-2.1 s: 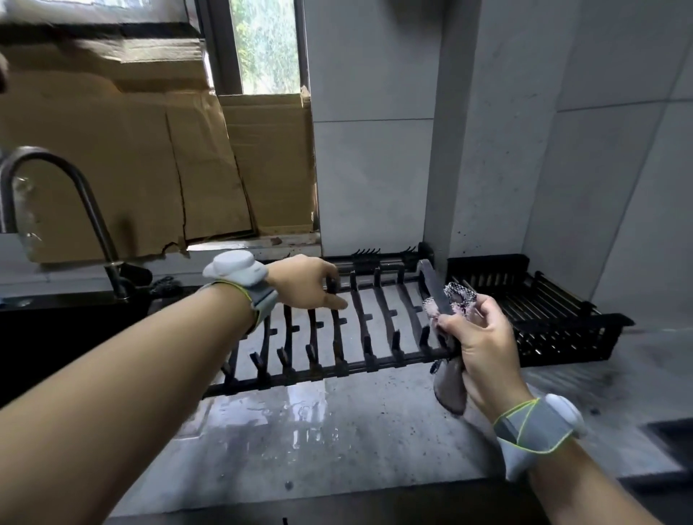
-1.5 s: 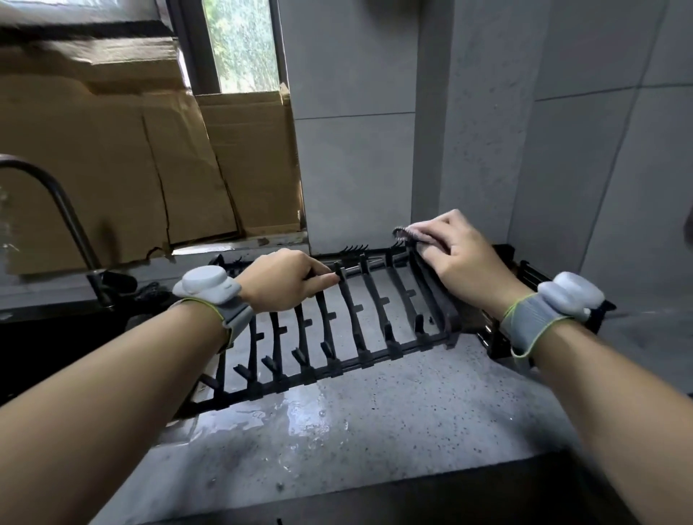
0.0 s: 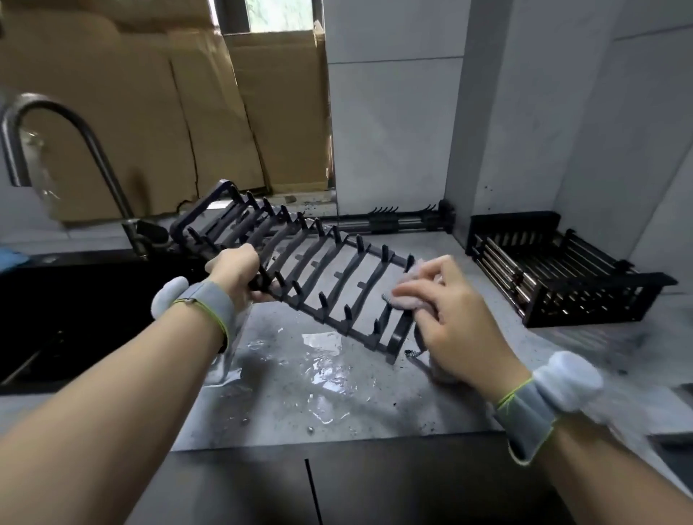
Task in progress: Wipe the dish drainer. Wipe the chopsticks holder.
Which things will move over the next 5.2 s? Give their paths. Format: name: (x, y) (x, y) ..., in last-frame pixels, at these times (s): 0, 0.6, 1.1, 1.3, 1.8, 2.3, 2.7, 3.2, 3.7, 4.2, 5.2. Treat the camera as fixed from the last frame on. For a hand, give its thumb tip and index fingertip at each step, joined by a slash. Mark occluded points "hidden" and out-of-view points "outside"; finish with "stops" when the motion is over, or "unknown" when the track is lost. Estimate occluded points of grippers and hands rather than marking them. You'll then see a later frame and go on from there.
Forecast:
long black plate rack: (295, 265) (239, 281) (238, 286) (288, 275) (511, 272) (689, 334) outside outside outside outside hidden
pinkish-grey dishcloth: (417, 308) (388, 294) (339, 311) (339, 311) (339, 311) (339, 311) (339, 311) (339, 311) (339, 311) (339, 311) (307, 306)
left hand: (243, 256)/(242, 259) (186, 256)/(192, 261) (191, 261)/(191, 265) (253, 240)/(249, 241) (539, 208)/(496, 187) (613, 307)/(601, 287) (651, 337)/(639, 347) outside outside outside (272, 311)/(283, 299)
right hand: (413, 300)/(396, 293) (381, 261)/(362, 242) (268, 245)/(268, 251) (310, 239)/(322, 245) (558, 297)/(577, 277) outside outside (655, 405)/(666, 388) outside outside (305, 295)/(305, 284)

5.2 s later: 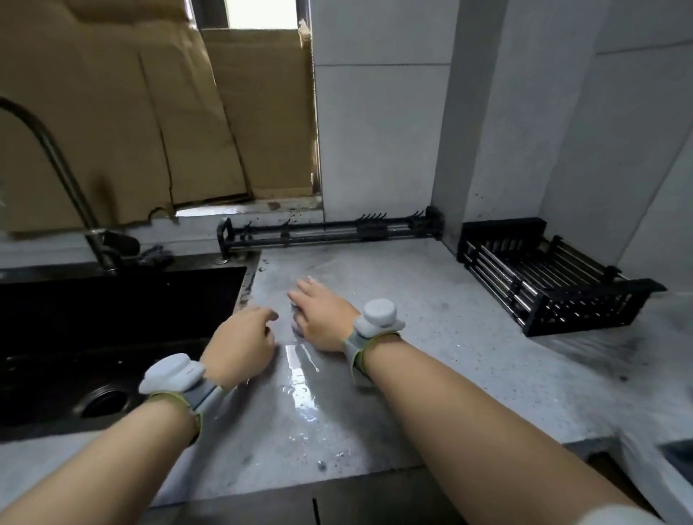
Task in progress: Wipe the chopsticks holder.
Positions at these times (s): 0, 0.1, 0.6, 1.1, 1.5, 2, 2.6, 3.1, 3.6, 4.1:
pinkish-grey dishcloth: (300, 320) (297, 321) (447, 284) (279, 281) (225, 297) (409, 299) (224, 344) (435, 321) (210, 375) (422, 360)
left hand: (265, 330)/(275, 315) (268, 328)/(275, 311) (286, 312)/(298, 303) (240, 306)/(254, 299) (201, 317)/(224, 310) (265, 329)/(273, 327) (189, 338)/(210, 329) (241, 357)/(254, 347) (186, 375)/(204, 353) (197, 397)/(223, 382)
right hand: (300, 310)/(298, 298) (301, 321)/(299, 306) (451, 295)/(447, 290) (284, 289)/(280, 285) (230, 290)/(216, 290) (406, 281)/(406, 267) (221, 331)/(200, 332) (444, 316)/(424, 306) (206, 373)/(199, 373) (433, 364)/(423, 357)

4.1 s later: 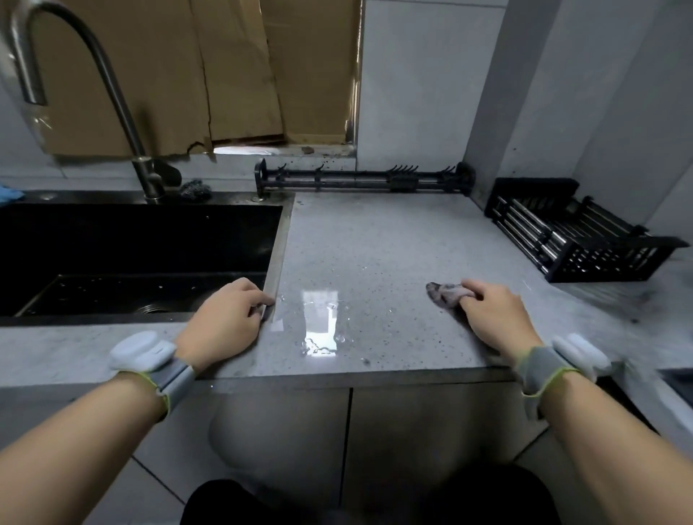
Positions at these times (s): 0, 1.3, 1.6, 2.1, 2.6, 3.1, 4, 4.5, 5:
pinkish-grey dishcloth: (453, 296) (207, 225) (228, 231) (213, 233) (230, 206) (224, 239) (214, 242) (218, 220) (222, 229)
left hand: (255, 305)/(275, 297) (211, 245)/(208, 219) (216, 233)/(215, 230) (193, 256)/(189, 240) (225, 228)/(228, 215) (223, 222)/(231, 232) (206, 241)/(216, 250) (202, 206)/(219, 226) (210, 206)/(211, 230)
right hand: (467, 295)/(456, 291) (199, 224)/(195, 202) (243, 229)/(225, 219) (220, 217)/(207, 218) (236, 210)/(228, 195) (234, 226)/(229, 216) (226, 227)/(235, 219) (239, 223)/(217, 198) (219, 224)/(218, 205)

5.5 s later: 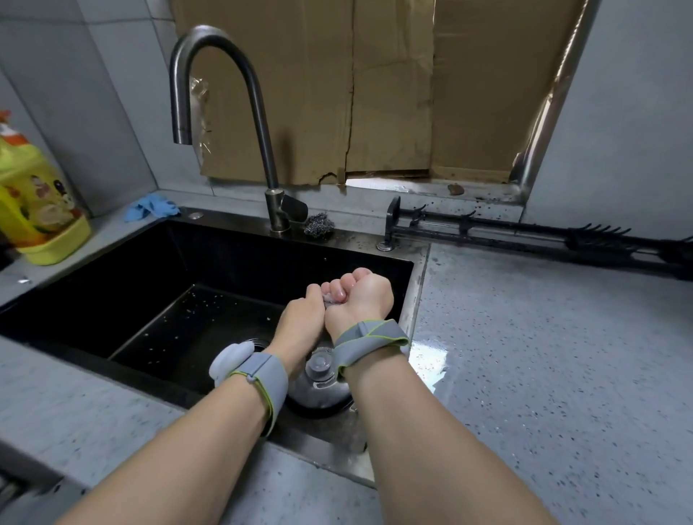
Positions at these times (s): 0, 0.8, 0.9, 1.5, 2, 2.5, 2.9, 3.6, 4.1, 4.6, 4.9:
pinkish-grey dishcloth: (330, 300) (338, 284) (356, 297) (337, 309) (350, 294) (349, 296) (333, 304) (345, 290) (354, 303) (330, 314) (327, 312)
left hand: (314, 287)/(333, 310) (317, 257)/(321, 287) (346, 270)/(333, 287) (316, 299)/(327, 321) (343, 276)/(345, 298) (345, 293)/(335, 298) (315, 293)/(334, 315) (339, 279)/(342, 306) (348, 299)/(334, 309) (319, 307)/(325, 322) (328, 306)/(319, 316)
right hand: (346, 292)/(362, 289) (357, 285)/(346, 272) (356, 269)/(349, 277) (353, 293)/(370, 288) (365, 300)/(358, 268) (358, 290)/(360, 267) (354, 288)/(363, 278) (362, 294)/(353, 255) (359, 289)/(358, 273) (350, 293)/(358, 281) (346, 288)/(351, 274)

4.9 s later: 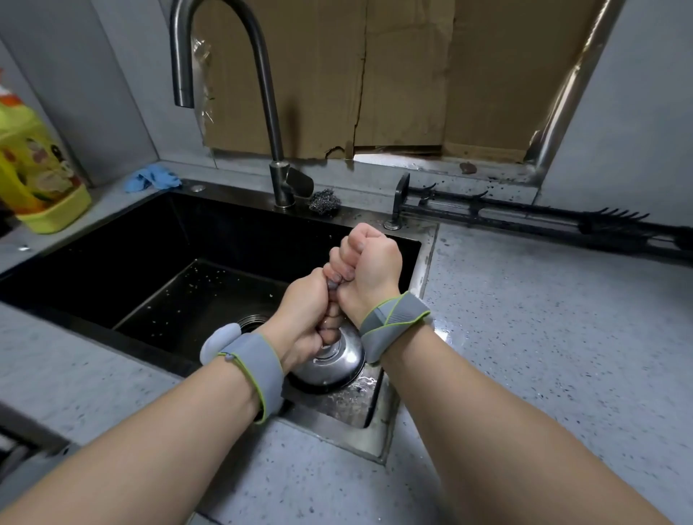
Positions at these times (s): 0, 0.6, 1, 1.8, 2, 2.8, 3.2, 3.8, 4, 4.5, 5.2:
pinkish-grey dishcloth: (332, 288) (532, 294) outside outside outside outside (579, 439) (669, 470) outside outside (680, 432)
black drainer basket with steel rods: hidden outside outside outside outside (561, 348) (560, 337) (540, 343) (550, 344) (553, 345) (543, 345)
left hand: (333, 282)/(325, 292) (521, 295)/(519, 309) outside outside outside (554, 468)/(531, 386) (539, 457)/(557, 383) (527, 445)/(538, 400) (527, 447)/(538, 403) (535, 452)/(537, 399) (543, 469)/(544, 388)
right hand: (353, 264)/(359, 249) (533, 301)/(538, 273) outside outside outside outside (580, 437)/(587, 413) outside/(665, 422) outside outside outside/(685, 437)

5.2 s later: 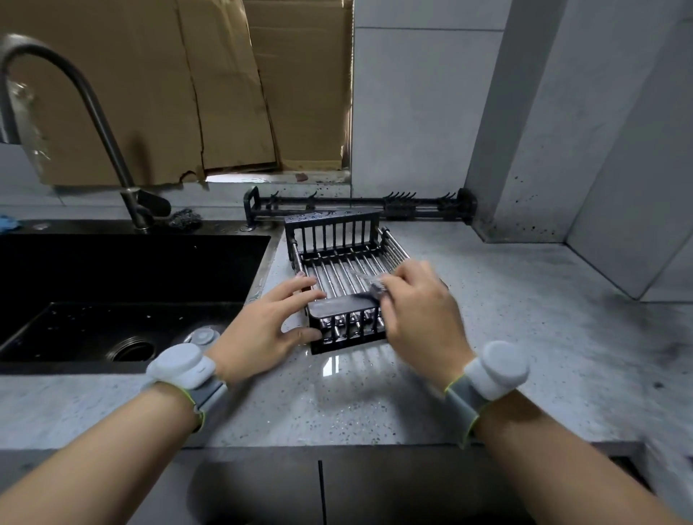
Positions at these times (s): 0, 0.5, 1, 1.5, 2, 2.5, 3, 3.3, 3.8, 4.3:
pinkish-grey dishcloth: (377, 288) (361, 304) (434, 333) (423, 325) (430, 326) (429, 327) (427, 323) (431, 321) (426, 323) (422, 317)
black drainer basket with steel rods: (349, 281) (353, 279) (361, 281) stops
left hand: (321, 333)/(324, 293) (323, 331)/(324, 292) (355, 315)/(351, 292) (353, 310)/(348, 292) (355, 310)/(349, 294) stops
right hand: (386, 294)/(382, 291) (370, 299)/(355, 294) (443, 320)/(449, 313) (421, 319)/(435, 330) (435, 330)/(435, 332) (428, 303)/(440, 307) (432, 325)/(429, 319) (444, 330)/(444, 325) (422, 317)/(425, 315) (434, 323)/(432, 317)

